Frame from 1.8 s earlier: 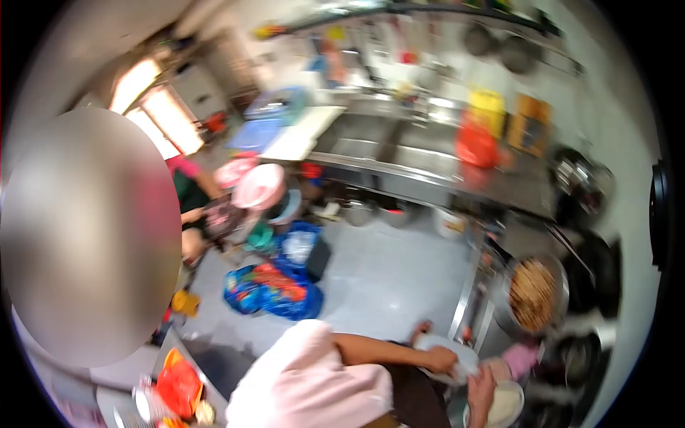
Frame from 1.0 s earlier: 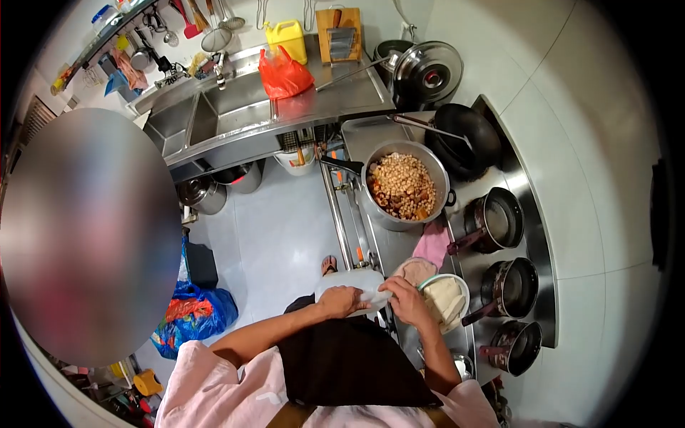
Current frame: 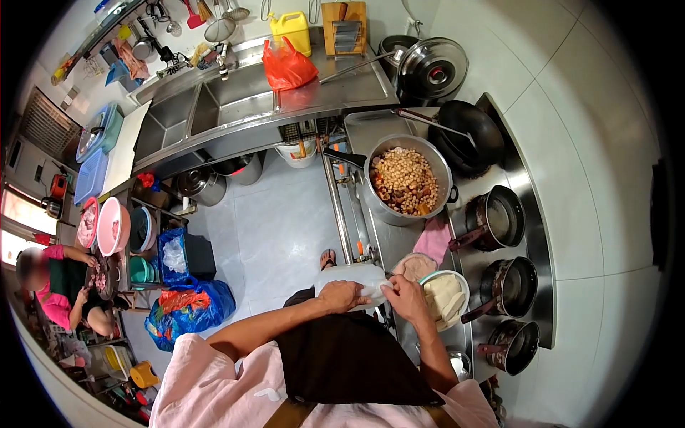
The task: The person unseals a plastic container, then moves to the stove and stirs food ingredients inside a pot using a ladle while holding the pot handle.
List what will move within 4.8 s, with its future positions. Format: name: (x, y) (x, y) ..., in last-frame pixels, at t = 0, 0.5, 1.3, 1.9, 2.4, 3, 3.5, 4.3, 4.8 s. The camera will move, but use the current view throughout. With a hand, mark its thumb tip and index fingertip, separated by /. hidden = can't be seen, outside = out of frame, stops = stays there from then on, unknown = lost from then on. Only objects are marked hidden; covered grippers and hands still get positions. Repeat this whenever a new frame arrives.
translucent white plastic jug: (351, 282) (351, 282) (352, 282) (350, 287) (348, 289) (309, 308) (192, 359) (144, 392) (123, 377)
small white jug cap: (386, 287) (387, 288) (386, 287) (385, 290) (387, 290) (341, 298) (197, 333) (134, 369) (117, 366)
left hand: (371, 302)/(359, 293) (372, 302)/(358, 294) (372, 302)/(360, 293) (372, 303)/(358, 295) (374, 302)/(361, 294) (325, 317)/(318, 304) (205, 350)/(207, 345) (141, 377)/(147, 377) (123, 370)/(128, 373)
right hand: (385, 288)/(393, 283) (384, 298)/(394, 286) (383, 293)/(392, 283) (381, 287)/(394, 289) (386, 278)/(395, 287) (355, 293)/(365, 295) (229, 349)/(232, 342) (137, 375)/(143, 381) (125, 369)/(130, 372)

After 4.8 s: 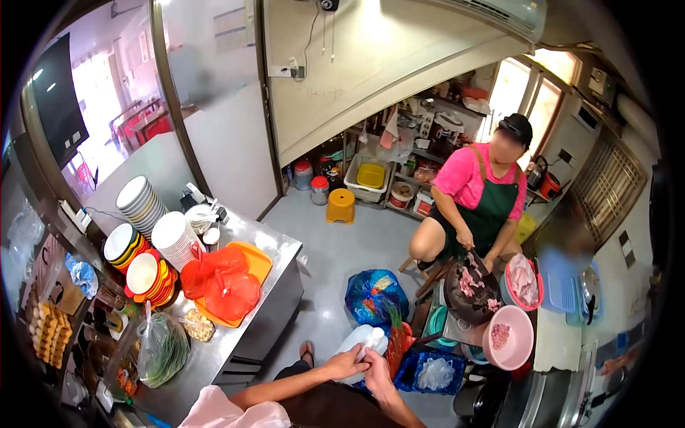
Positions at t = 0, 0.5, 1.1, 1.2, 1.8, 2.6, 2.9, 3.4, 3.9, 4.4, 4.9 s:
translucent white plastic jug: (360, 351) (366, 303) (369, 263) (370, 257) (370, 214) (309, 176) (289, 176) (293, 183) (300, 184) stops
small white jug cap: (378, 334) (378, 279) (372, 242) (373, 237) (364, 205) (305, 175) (288, 172) (290, 181) hidden hidden hidden
left hand: (369, 366)/(360, 344) (339, 272)/(340, 266) (288, 225)/(285, 226) (282, 221)/(279, 222) (270, 214)/(269, 215) (263, 213)/(261, 215) (296, 200)/(295, 205) (317, 192)/(317, 199) (316, 191)/(315, 199) (306, 200)/(306, 208) (320, 209)/(321, 217)
right hand: (368, 349)/(360, 349) (375, 295)/(376, 298) (376, 251)/(378, 253) (377, 246)/(379, 249) (366, 211)/(369, 211) (312, 174)/(315, 175) (293, 171)/(296, 171) (294, 181)/(297, 180) (304, 177)/(304, 177) (312, 167)/(316, 168) (302, 160)/(302, 162)

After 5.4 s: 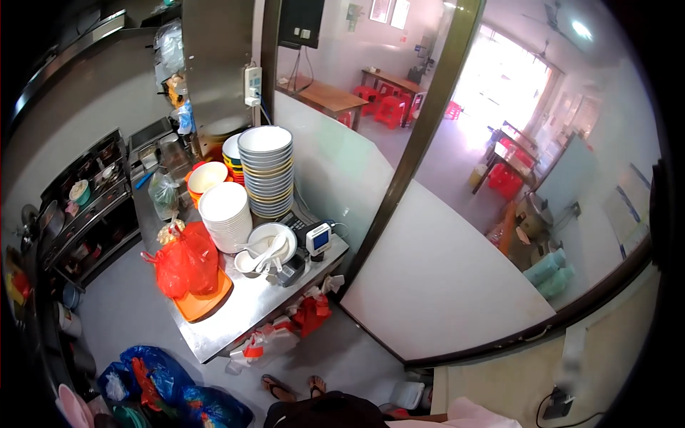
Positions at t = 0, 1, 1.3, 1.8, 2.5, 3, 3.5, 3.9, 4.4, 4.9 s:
left hand: (254, 407)/(250, 405) outside outside outside outside/(253, 424) (247, 427)/(246, 425) (274, 416)/(271, 416) (293, 416)/(291, 415) (286, 418)/(288, 414) (230, 415)/(231, 409)
right hand: (381, 415)/(379, 413) (292, 404)/(290, 401) (302, 405)/(294, 402) (293, 409)/(293, 405) (292, 427)/outside (302, 417)/(298, 411) (325, 425)/(319, 422) outside outside/(339, 421) (339, 421)/(343, 421)

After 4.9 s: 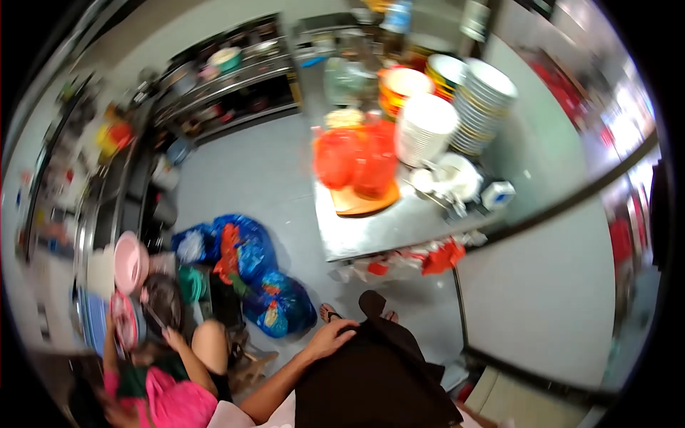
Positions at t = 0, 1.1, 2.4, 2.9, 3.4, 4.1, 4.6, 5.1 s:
left hand: (351, 334)/(353, 327) (288, 400)/(294, 402) (246, 314)/(249, 317) (217, 267)/(220, 272) (197, 220)/(199, 225) (182, 124)/(184, 127) (179, 134)/(181, 137) (169, 133)/(171, 135)
right hand: (423, 376)/(424, 376) (365, 313)/(370, 311) (369, 277)/(372, 280) (342, 258)/(345, 263) (312, 235)/(316, 241) (276, 131)/(276, 135) (243, 103)/(244, 107) (225, 99)/(226, 104)

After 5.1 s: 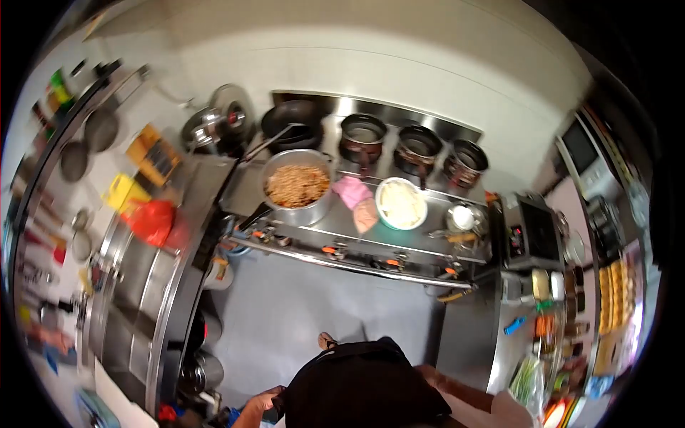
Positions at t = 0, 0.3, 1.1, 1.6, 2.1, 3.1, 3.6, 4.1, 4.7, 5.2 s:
long steel ladle: hidden (464, 237) (479, 223) (499, 211) (465, 174) (285, 158) (293, 155) (290, 166) (292, 170) (284, 152)
left hand: (289, 392)/(292, 394) (284, 345)/(287, 347) (334, 306)/(333, 306) (329, 311)/(326, 311) (279, 247)/(279, 246) (261, 221)/(259, 222) stops
right hand: (409, 375)/(403, 375) (421, 334)/(419, 338) (459, 243)/(458, 249) (476, 240)/(477, 243) (461, 209)/(451, 210) (309, 179)/(313, 176) (331, 181)/(333, 175) (327, 194)/(328, 185) (327, 198)/(327, 190) (312, 177)/(314, 168)

